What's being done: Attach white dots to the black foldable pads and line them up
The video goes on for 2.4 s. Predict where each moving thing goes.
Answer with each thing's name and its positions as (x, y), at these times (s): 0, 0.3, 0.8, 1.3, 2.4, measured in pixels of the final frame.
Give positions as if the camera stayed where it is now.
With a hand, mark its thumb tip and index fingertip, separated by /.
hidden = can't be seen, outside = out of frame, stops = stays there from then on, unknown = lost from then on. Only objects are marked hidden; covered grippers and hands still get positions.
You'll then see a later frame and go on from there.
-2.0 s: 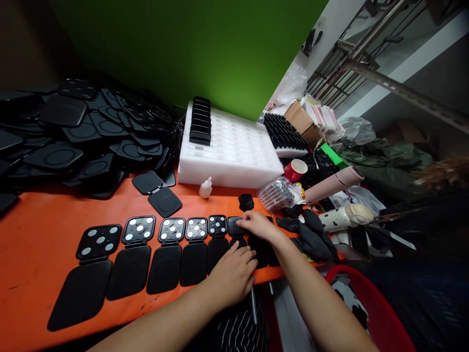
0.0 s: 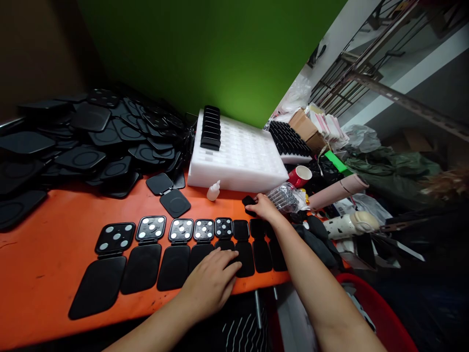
small black square cover: (249, 202) (248, 202) (249, 204) (224, 227) (223, 226)
right hand: (247, 207)/(253, 200) (247, 207)/(253, 199) (250, 205)/(252, 208) (228, 221)/(233, 227) (225, 221)/(232, 227)

